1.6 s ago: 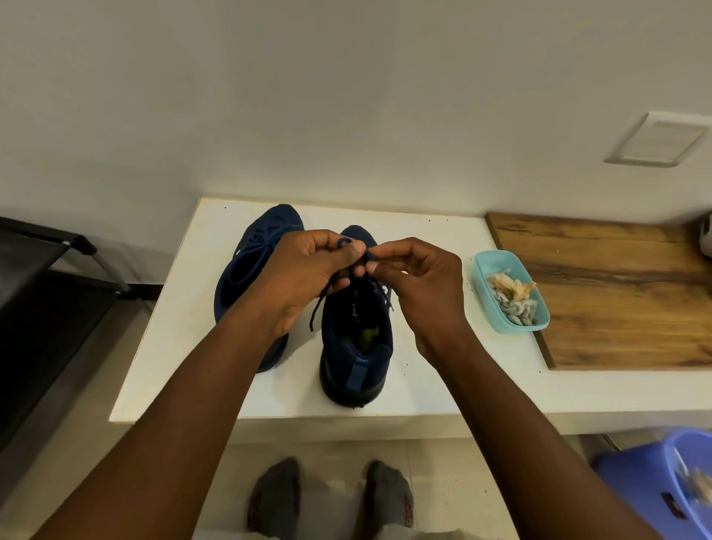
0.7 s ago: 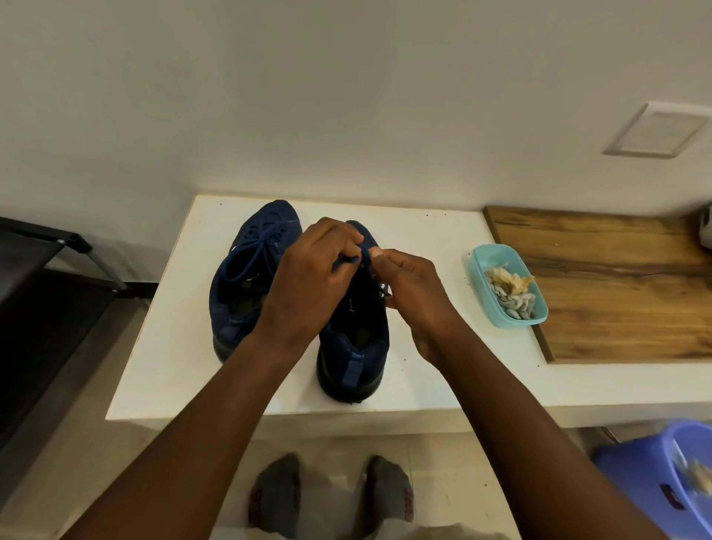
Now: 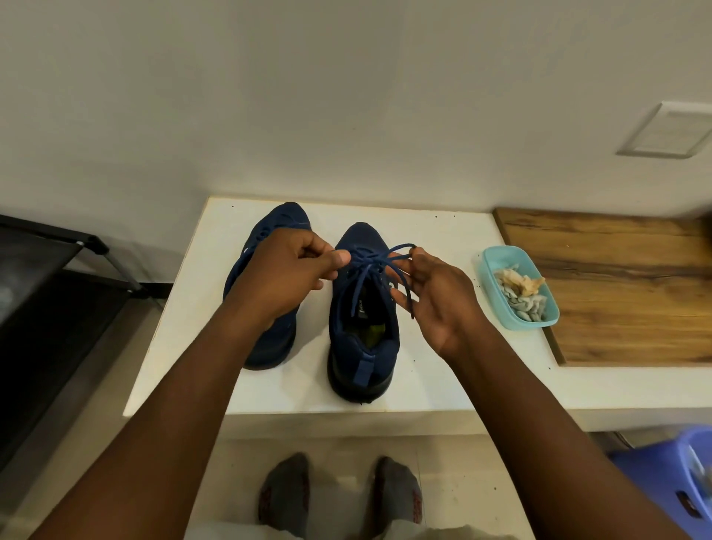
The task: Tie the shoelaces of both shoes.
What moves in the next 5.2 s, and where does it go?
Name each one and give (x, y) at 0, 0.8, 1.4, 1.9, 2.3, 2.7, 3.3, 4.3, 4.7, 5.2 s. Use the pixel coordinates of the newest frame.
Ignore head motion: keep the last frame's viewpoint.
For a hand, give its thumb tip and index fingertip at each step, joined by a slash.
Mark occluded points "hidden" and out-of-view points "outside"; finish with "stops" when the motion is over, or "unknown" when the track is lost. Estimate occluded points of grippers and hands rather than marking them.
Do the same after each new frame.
left hand: (346, 252)/(338, 261) (340, 277)/(335, 266) (356, 273)/(353, 275) (351, 264)/(344, 268) (365, 281)/(347, 260) (355, 272)/(349, 270) (356, 274)/(352, 275) (336, 276)/(340, 287) (333, 283)/(329, 292) (332, 288)/(329, 300)
right hand: (417, 257)/(403, 248) (402, 256)/(400, 252) (382, 253)/(379, 264) (391, 249)/(386, 258) (387, 249)/(388, 248) (366, 291)/(380, 295) (378, 267)/(374, 277) (382, 262)/(394, 248) (389, 260)/(413, 247) (392, 262)/(420, 250)

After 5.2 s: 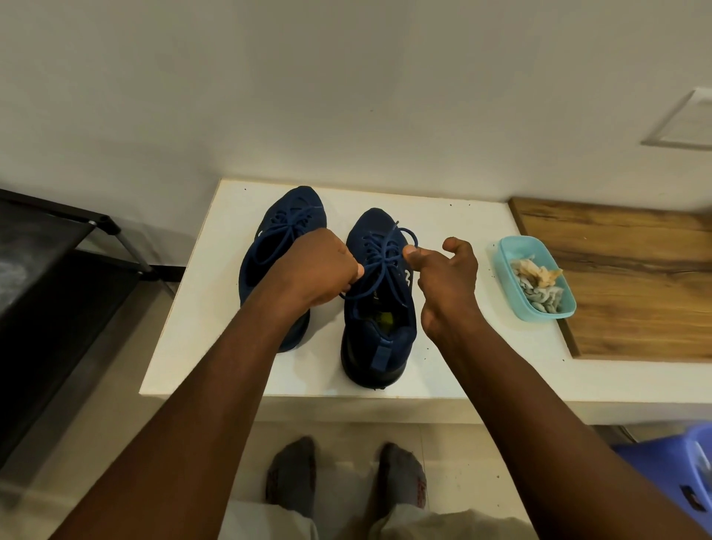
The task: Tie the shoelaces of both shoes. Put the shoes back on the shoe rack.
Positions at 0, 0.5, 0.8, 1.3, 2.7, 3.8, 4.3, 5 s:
navy blue sneaker: (379, 298) (379, 299) (380, 299) (382, 295) (384, 296) (361, 290) (115, 290) outside
navy blue sneaker: (269, 262) (269, 262) (269, 262) (269, 262) (269, 262) (251, 289) outside outside
left hand: (350, 273)/(346, 285) (362, 267)/(365, 279) (378, 287)/(356, 260) (345, 283)/(349, 285) (361, 240)/(347, 224) (231, 281)/(244, 299) outside outside
right hand: (410, 248)/(438, 237) (396, 270)/(413, 257) (388, 285)/(399, 270) (412, 286)/(404, 280) (410, 253)/(404, 224) (391, 285)/(381, 292) (166, 272)/(155, 281) (9, 401)/(27, 416)

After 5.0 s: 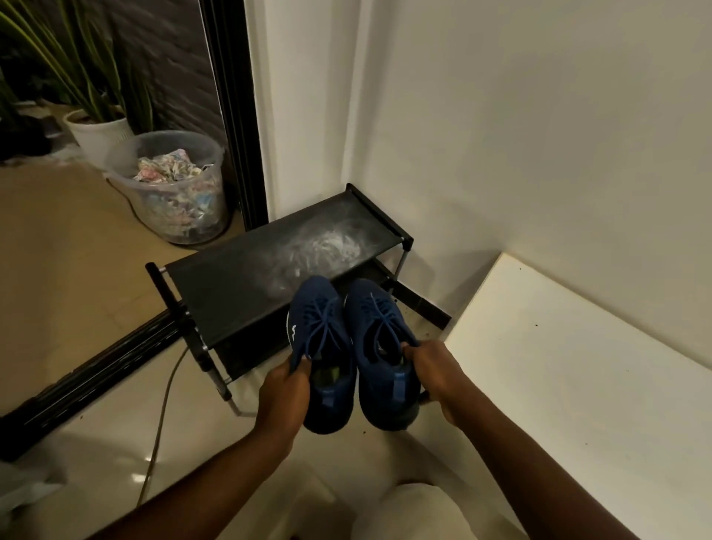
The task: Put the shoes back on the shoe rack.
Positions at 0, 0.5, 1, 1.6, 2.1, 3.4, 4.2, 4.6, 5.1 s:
navy blue sneaker: (382, 352) (381, 351) (384, 343) (373, 330) (353, 322) (317, 319) (316, 319) (308, 316) (320, 310)
navy blue sneaker: (323, 352) (338, 346) (339, 337) (331, 348) (315, 333) (286, 313) (283, 317) (285, 304) (291, 302)
black shoe rack: (284, 271) (284, 271) (284, 271) (284, 271) (284, 271) (284, 271) (284, 271) (284, 271) (290, 256)
left hand: (307, 355)/(318, 354) (309, 368)/(317, 362) (302, 388)/(311, 376) (312, 415)/(317, 392) (298, 379)/(299, 366) (264, 337)/(264, 328) (262, 333)/(258, 334) (280, 325)/(266, 322) (234, 314)/(231, 319)
right hand: (403, 342)/(396, 353) (400, 356)/(388, 352) (399, 362)/(392, 345) (392, 339)/(381, 338) (366, 318)/(358, 320) (322, 301)/(317, 301) (324, 303)/(323, 304) (311, 306)/(313, 301) (323, 266)/(321, 273)

